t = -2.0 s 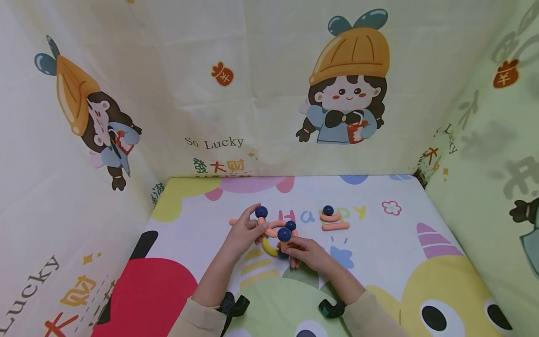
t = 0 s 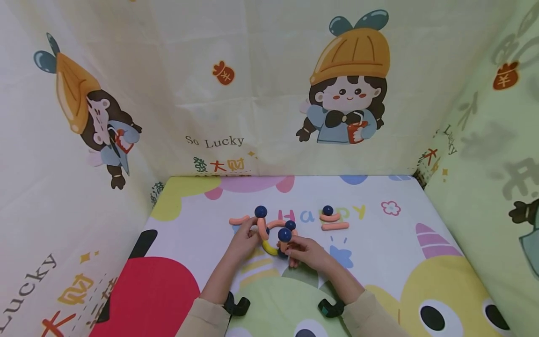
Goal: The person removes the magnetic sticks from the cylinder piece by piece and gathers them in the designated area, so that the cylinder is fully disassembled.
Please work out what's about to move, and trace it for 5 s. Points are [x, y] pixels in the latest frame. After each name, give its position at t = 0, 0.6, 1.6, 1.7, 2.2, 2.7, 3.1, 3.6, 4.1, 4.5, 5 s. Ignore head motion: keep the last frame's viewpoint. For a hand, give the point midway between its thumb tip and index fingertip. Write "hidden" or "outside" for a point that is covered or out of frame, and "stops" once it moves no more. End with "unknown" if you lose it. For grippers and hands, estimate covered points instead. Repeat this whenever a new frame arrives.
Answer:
dark blue magnetic ball: [285, 235] [285, 235] [284, 235] [284, 233] [299, 219] [328, 205] [339, 202] [338, 206] stops
right hand: [282, 250] [289, 242] [278, 237] [278, 235] [297, 222] [326, 205] [339, 202] [340, 206] [338, 207] [341, 203] [330, 204]

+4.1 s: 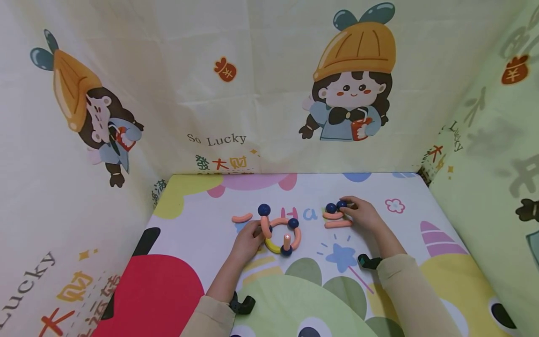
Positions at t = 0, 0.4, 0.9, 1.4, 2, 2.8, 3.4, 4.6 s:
straight pink magnetic stick: [287, 242] [287, 242] [287, 242] [287, 242] [287, 242] [287, 241] [287, 242] [327, 231]
right hand: [341, 205] [345, 201] [334, 202] [309, 223] [288, 245] [285, 248] [286, 248] [329, 233]

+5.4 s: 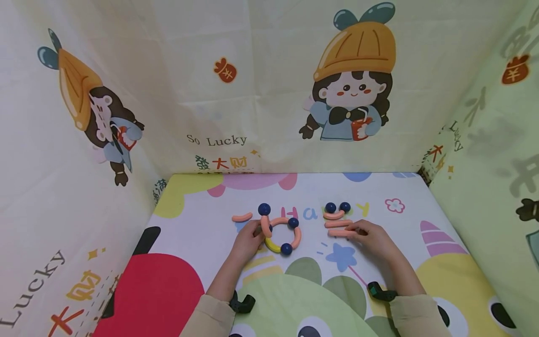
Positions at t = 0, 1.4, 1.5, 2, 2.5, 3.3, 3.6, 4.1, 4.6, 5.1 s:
curved pink magnetic stick: [265, 227] [265, 227] [265, 227] [265, 227] [265, 227] [265, 227] [265, 227] [264, 226] [252, 229] [241, 230]
left hand: [268, 230] [269, 233] [269, 232] [269, 232] [269, 233] [257, 213] [263, 211] [264, 211] [248, 220] [233, 225]
right hand: [349, 233] [327, 232] [321, 233] [289, 248] stops

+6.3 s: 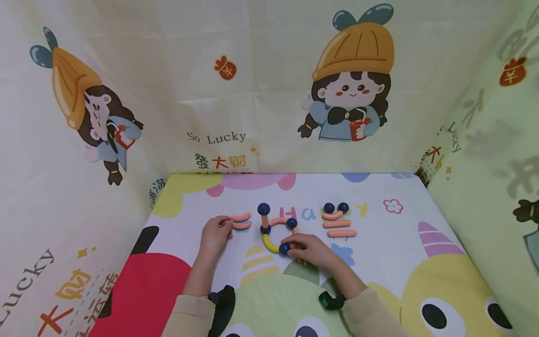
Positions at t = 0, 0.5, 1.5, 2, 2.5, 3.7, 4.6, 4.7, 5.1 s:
dark blue magnetic ball: [264, 209] [264, 209] [262, 205] [255, 201] [246, 202] [240, 207] stops
left hand: [230, 221] [256, 206] [268, 205] [260, 200] [246, 202] [241, 208] [247, 206] [251, 209] [261, 220]

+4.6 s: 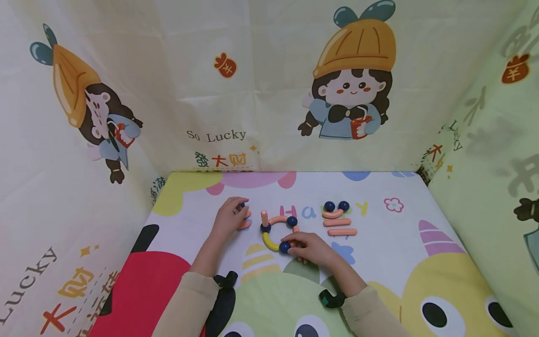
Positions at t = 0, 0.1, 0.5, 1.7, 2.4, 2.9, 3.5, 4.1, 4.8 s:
straight pink magnetic stick: [264, 218] [264, 218] [264, 218] [266, 216] [252, 224] [240, 235] stops
left hand: [247, 204] [251, 208] [261, 219] [267, 222] [249, 229] [236, 239] [235, 236] [236, 236] [260, 240]

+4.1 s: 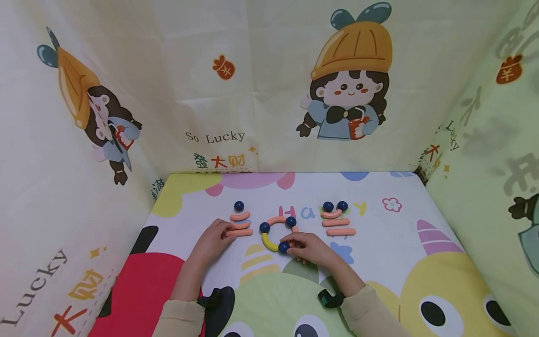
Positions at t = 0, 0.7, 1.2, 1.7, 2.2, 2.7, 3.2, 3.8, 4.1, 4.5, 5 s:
curved yellow magnetic stick: [268, 243] [268, 243] [269, 245] [270, 246] [270, 246] [268, 245] [269, 246] [256, 242] [246, 239] [241, 241] [240, 239]
left hand: [235, 236] [260, 240] [277, 251] [279, 252] [277, 253] [272, 250] [273, 251] [259, 247] [248, 242] [242, 245] [241, 243]

